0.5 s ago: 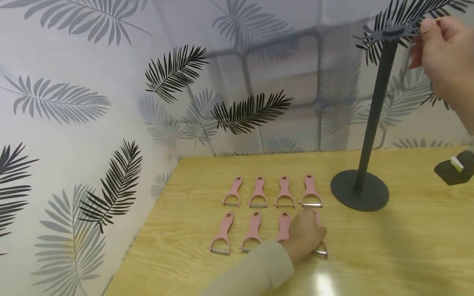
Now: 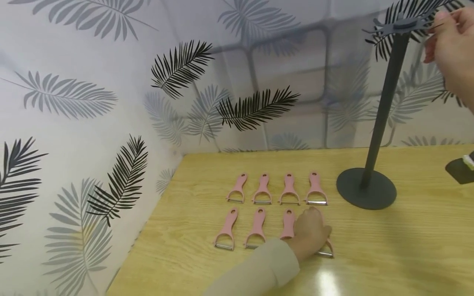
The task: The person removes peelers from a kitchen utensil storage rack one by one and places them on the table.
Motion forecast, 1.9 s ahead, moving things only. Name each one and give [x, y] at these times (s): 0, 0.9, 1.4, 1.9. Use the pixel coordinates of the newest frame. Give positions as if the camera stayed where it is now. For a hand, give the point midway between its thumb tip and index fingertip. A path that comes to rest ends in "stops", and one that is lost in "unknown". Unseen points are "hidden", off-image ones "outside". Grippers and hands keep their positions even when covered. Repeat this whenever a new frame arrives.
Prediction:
left hand: [317, 221] [310, 215] [307, 205] [303, 201]

